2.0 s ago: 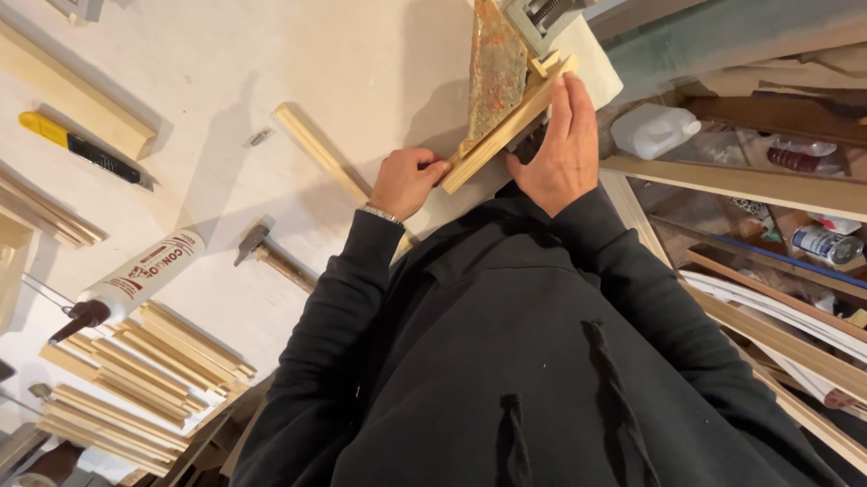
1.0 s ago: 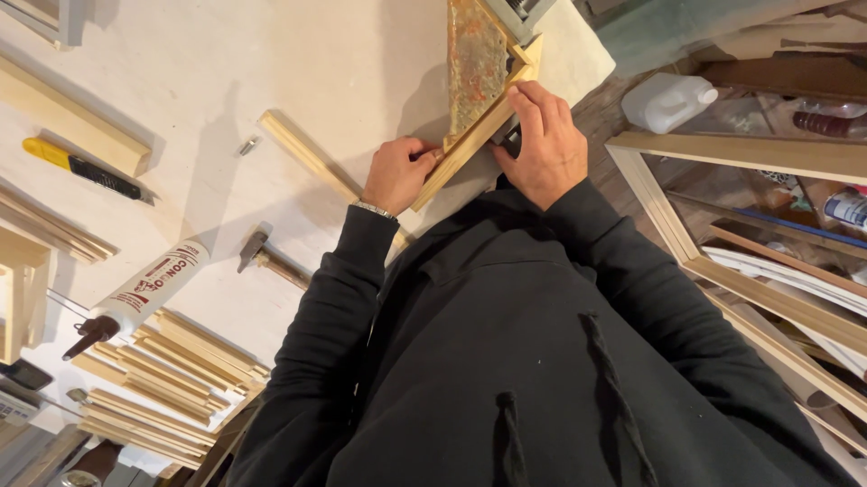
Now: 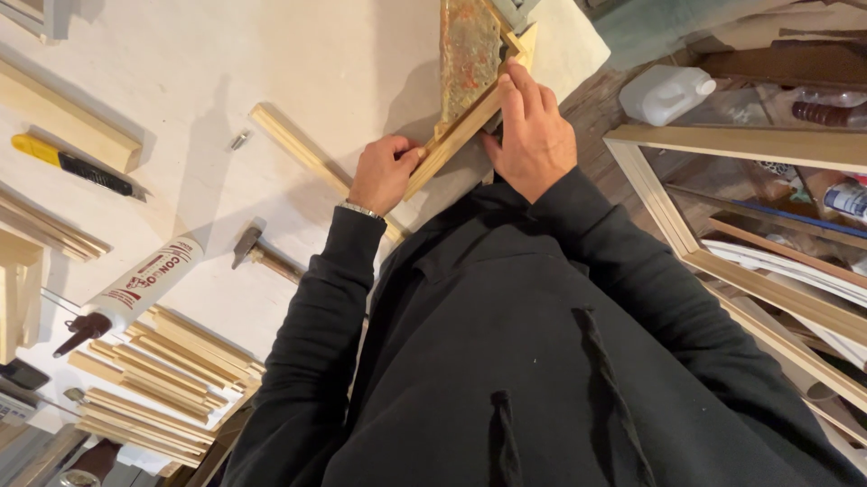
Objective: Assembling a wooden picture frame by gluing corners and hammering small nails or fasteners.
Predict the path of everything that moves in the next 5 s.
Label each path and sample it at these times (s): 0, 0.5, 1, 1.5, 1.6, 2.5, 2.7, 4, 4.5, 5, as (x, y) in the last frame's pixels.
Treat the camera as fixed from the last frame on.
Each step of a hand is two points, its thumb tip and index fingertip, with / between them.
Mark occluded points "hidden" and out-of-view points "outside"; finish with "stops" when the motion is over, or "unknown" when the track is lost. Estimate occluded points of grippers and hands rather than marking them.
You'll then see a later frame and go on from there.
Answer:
gray metal corner clamp: (515, 14) (515, 14) (515, 14) (515, 14) (515, 14) (515, 14) (512, 109) (598, 102) stops
mitered wooden molding strip: (463, 127) (461, 130) (463, 134) (472, 141) (474, 144) (470, 116) (469, 120) (465, 133) (463, 127) (492, 134)
L-shaped wooden frame section: (515, 46) (512, 45) (512, 54) (516, 56) (517, 57) (503, 46) (502, 51) (501, 56) (496, 55) (547, 53)
left hand: (420, 151)/(417, 152) (421, 151)/(416, 151) (421, 153)/(416, 154) (422, 164)/(420, 165) (420, 166)/(419, 167) (409, 161)/(411, 163) (408, 161)/(410, 163) (410, 168)/(413, 167) (409, 168)/(411, 167) (378, 196)/(379, 186)
right hand: (486, 141)/(502, 77) (487, 142)/(500, 79) (490, 145)/(503, 80) (517, 132)/(511, 90) (520, 141)/(509, 94) (554, 171)/(564, 166) (553, 157)/(545, 191) (532, 60)/(556, 40) (585, 17)/(580, 32) (700, 9)/(677, 33)

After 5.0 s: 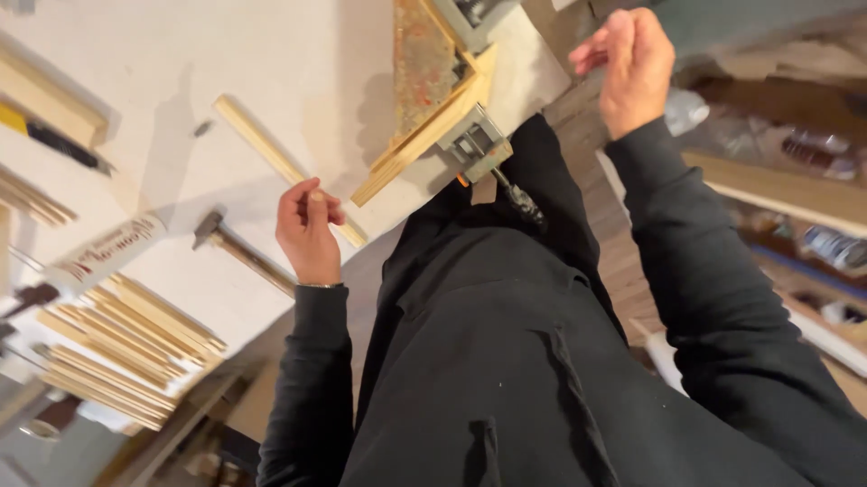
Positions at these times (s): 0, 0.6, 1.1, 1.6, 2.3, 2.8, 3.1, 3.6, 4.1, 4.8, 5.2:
gray metal corner clamp: (469, 130) (469, 130) (492, 41) (477, 34) (437, 161) stops
small strip of metal nails: (203, 129) hidden hidden hidden hidden (354, 194) (337, 231) (328, 254) (344, 260) (365, 254) (367, 254)
left hand: (317, 193)/(319, 184) (512, 215)/(507, 199) (563, 165)/(551, 173) (541, 161)/(520, 165) unknown
right hand: (623, 14)/(606, 37) outside outside outside (627, 68)/(648, 110) (402, 195)/(398, 189) (348, 233)/(346, 226) (335, 257)/(334, 250) (344, 266)/(346, 265) (357, 261)/(359, 266) (356, 268)/(354, 273)

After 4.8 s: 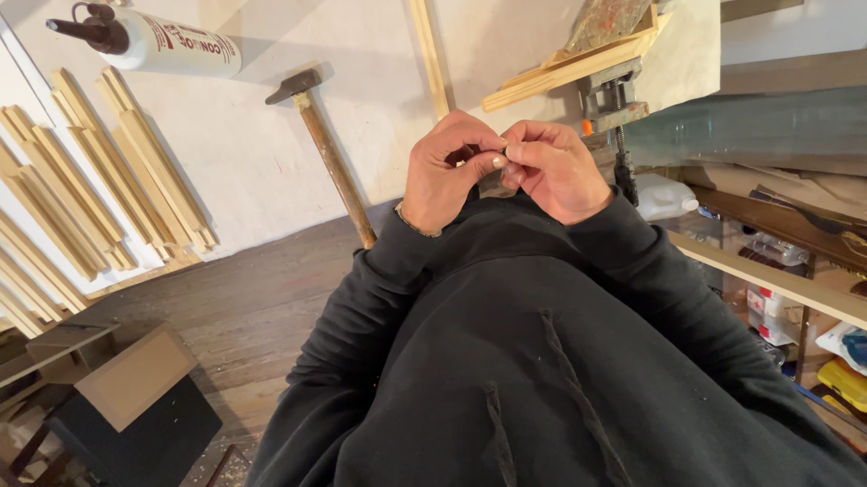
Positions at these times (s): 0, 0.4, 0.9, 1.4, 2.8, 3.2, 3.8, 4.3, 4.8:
wooden-handled hammer: (328, 152) (328, 152) (328, 152) (328, 152) (748, 134) (766, 119) (813, 91) (805, 126) (786, 113)
small strip of metal nails: (503, 152) (502, 154) (417, 101) (347, 57) stops
left hand: (499, 162)/(501, 150) (498, 164)/(490, 158) (395, 155)/(388, 159) (378, 225)/(374, 229) (725, 168)/(729, 161) (765, 157)/(773, 145) (690, 38)/(694, 46) (692, 32)/(697, 40) (689, 31)/(692, 39)
right hand: (516, 145)/(513, 151) (514, 151)/(509, 155) (445, 149)/(447, 146) (383, 121)/(390, 97) (712, 172)/(703, 177) (745, 159)/(738, 164) (799, 128)/(786, 134) (798, 155)/(796, 163) (789, 151)/(804, 145)

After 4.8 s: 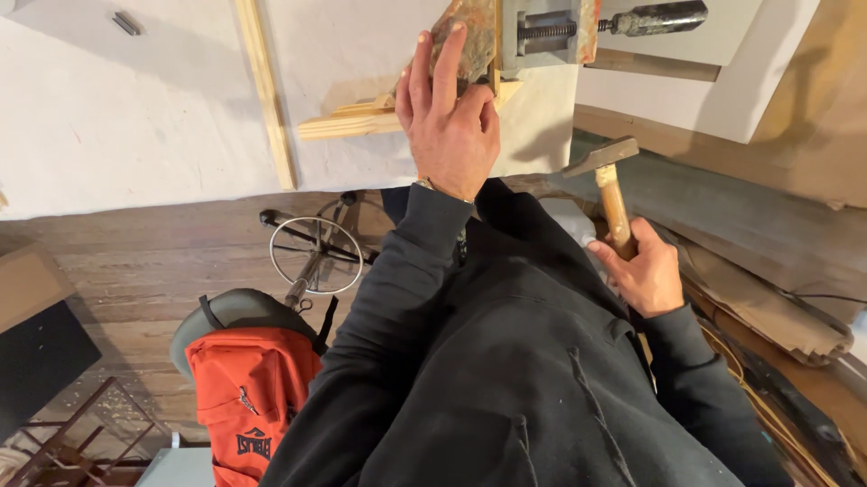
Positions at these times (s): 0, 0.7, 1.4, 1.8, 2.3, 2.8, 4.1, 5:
wooden-handled hammer: (612, 200) (562, 152) (543, 142) (580, 145) (587, 176) (520, 168) (518, 158) (545, 146)
paint-stained triangular block: (471, 38) (471, 38) (471, 38) (471, 38) (483, 26) (485, 24) (481, 23) (477, 19)
left hand: (485, 97)/(482, 107) (482, 97)/(480, 105) (483, 96)/(481, 100) (487, 94)/(483, 88) (487, 59)/outside (486, 59)/outside (480, 58)/outside (473, 62)/(459, 8)
right hand: (593, 244)/(613, 239) (565, 203)/(586, 161) (551, 194)/(566, 147) (568, 216)/(584, 191) (550, 252)/(571, 223) (514, 261)/(536, 224) (516, 255)/(532, 225) (511, 248)/(544, 217)

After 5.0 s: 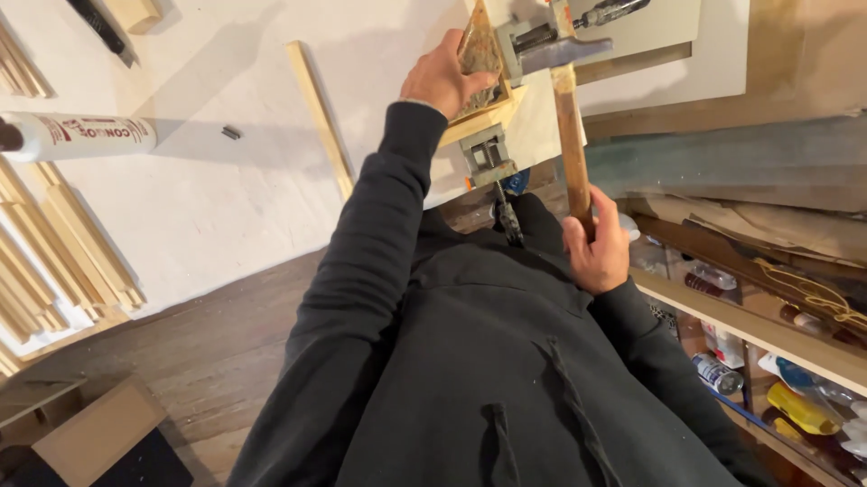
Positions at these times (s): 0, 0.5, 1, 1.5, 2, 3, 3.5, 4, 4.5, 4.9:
wooden-handled hammer: (570, 129) (382, 147) (188, 248) (206, 272) stops
gray metal corner clamp: (509, 70) (509, 70) (509, 70) (509, 70) (553, 92) (533, 143) (522, 143) (512, 138) (488, 138) (488, 138)
paint-stained triangular block: (480, 54) (501, 91) stops
left hand: (492, 81)/(469, 47) (405, 181)/(394, 154) (206, 266)/(186, 267) (314, 247)/(306, 240) (527, 224)/(502, 212) (465, 229)/(467, 226) (454, 256)/(430, 244) (416, 232)/(439, 245) (492, 164)/(440, 140) (483, 163)/(442, 149)
right hand: (569, 221)/(589, 186) (476, 249)/(469, 223) (477, 237)/(478, 230) (592, 119)/(599, 99) (646, 73)/(656, 43) (619, 154)/(637, 154) (658, 136)/(634, 170) (633, 150)/(647, 135) (527, 138)/(550, 79) (529, 135)/(551, 81)

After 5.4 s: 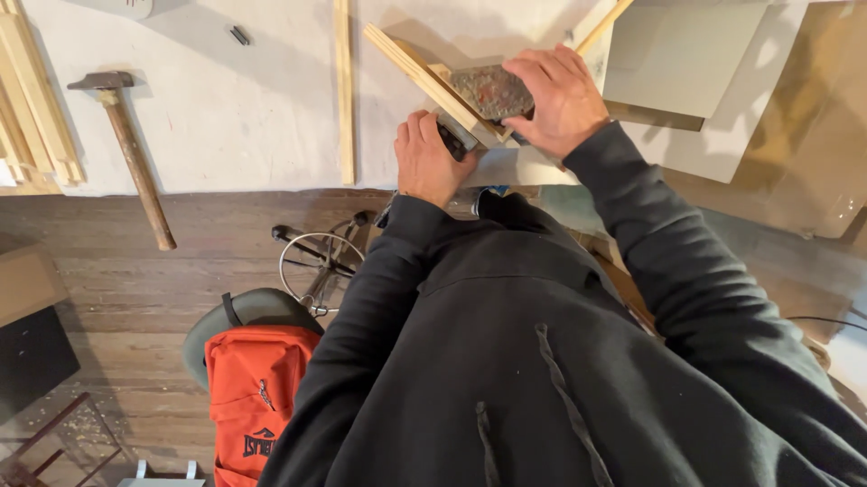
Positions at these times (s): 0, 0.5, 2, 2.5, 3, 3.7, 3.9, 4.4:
paint-stained triangular block: (493, 89) (500, 63) (500, 26) stops
L-shaped wooden frame section: (504, 135) (504, 135) (548, 122) (511, 149) (476, 136) (294, 191) (244, 198) (141, 141)
left hand: (468, 152)/(437, 114) (472, 155)/(439, 113) (446, 217)/(445, 198) (414, 236)/(410, 221) (400, 242)/(394, 220) (215, 313)/(185, 278) (202, 285)/(194, 258) (161, 205)/(139, 199)
right hand: (510, 126)/(510, 65) (516, 100)/(522, 34) (543, 137)/(519, 124) (549, 126)/(499, 132) (414, 220)/(410, 187) (241, 271)/(224, 264) (213, 274)/(173, 255) (302, 209)/(312, 213)

